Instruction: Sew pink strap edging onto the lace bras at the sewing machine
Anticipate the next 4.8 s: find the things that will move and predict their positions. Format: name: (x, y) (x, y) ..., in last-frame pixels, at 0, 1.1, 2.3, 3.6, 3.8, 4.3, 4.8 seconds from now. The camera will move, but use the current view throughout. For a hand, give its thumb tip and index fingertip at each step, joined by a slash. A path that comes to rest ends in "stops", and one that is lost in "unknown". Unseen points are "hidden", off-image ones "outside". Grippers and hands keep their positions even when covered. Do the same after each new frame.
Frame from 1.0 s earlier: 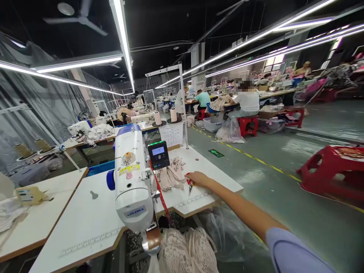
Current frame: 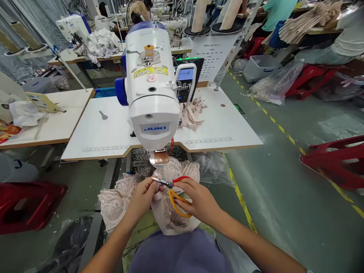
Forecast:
red and yellow scissors: (176, 192) (174, 196) (203, 129) stops
pale pink lace bra: (169, 210) (166, 208) (174, 191) (179, 174) (179, 174) (172, 179) (174, 182)
left hand: (159, 181)/(162, 189) (156, 179)/(156, 190) (172, 181)/(170, 190) (158, 163)/(159, 158) (158, 163)/(159, 158) (152, 164)/(154, 161) (154, 162)/(157, 160)
right hand: (178, 198)/(174, 185) (178, 201)/(172, 189) (182, 182)/(169, 182) (164, 141)/(164, 143) (164, 141)/(163, 143) (167, 150)/(165, 149) (173, 150)/(171, 153)

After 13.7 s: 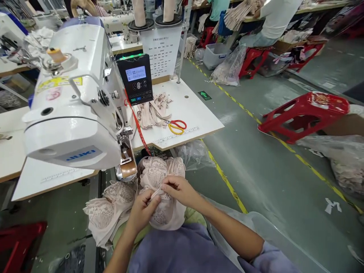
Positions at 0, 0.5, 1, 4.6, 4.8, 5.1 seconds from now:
pale pink lace bra: (162, 201) (155, 213) (148, 200) (137, 193) (138, 191) (140, 186)
left hand: (159, 195)/(155, 206) (150, 199)/(151, 209) (140, 194)/(143, 202) (126, 178)/(130, 167) (125, 179)/(130, 168) (122, 179)/(127, 173)
right hand: (161, 186)/(163, 191) (161, 137)/(159, 138) (154, 103)/(156, 108) unknown

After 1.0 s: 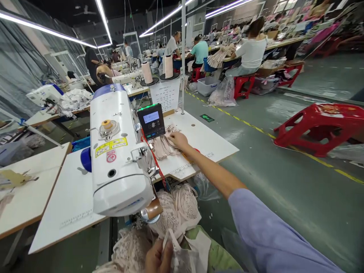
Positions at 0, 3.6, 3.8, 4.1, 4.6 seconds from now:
pale pink lace bra: (179, 249) (169, 239) (170, 237) (170, 229) (171, 225)
left hand: (169, 239)/(172, 251) (154, 219)/(156, 206) (154, 220)/(156, 206) (150, 221)/(154, 212) (153, 226)/(156, 215)

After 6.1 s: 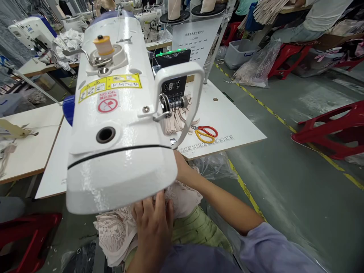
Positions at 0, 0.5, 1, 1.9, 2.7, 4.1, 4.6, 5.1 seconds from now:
pale pink lace bra: (179, 199) (181, 198) (164, 206) (160, 209) (185, 240) (166, 229) (165, 227) (155, 220)
pink strap: hidden hidden hidden hidden (171, 212) (156, 223) (159, 225) (149, 207)
left hand: (167, 200)/(163, 181) (166, 201)/(162, 184) (137, 193)/(142, 185) (136, 199)/(140, 192) (161, 210)/(175, 211) (154, 236)/(153, 220) (152, 224)/(155, 211) (152, 223)/(165, 208)

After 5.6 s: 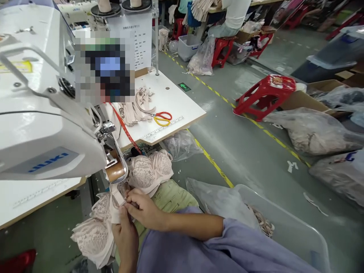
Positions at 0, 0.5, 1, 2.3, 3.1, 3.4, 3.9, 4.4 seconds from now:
pale pink lace bra: (126, 196) (132, 213) (127, 217) (117, 210) (121, 203) (121, 205) (122, 203) (121, 202)
pink strap: (116, 205) (130, 216) (125, 206) (106, 214) (112, 218) (111, 220) (111, 217) (111, 214)
left hand: (123, 206)/(125, 196) (142, 215)/(145, 227) (131, 206)/(142, 209) (118, 209)/(119, 197) (131, 211)/(132, 202) (131, 212)/(134, 207) (129, 209)/(131, 202) (127, 207)/(131, 201)
right hand: (125, 206)/(124, 209) (142, 225)/(135, 211) (142, 202)/(146, 202) (133, 202)/(132, 202) (135, 207)/(134, 209) (137, 209)/(135, 212) (134, 205)/(134, 206) (134, 206)/(133, 208)

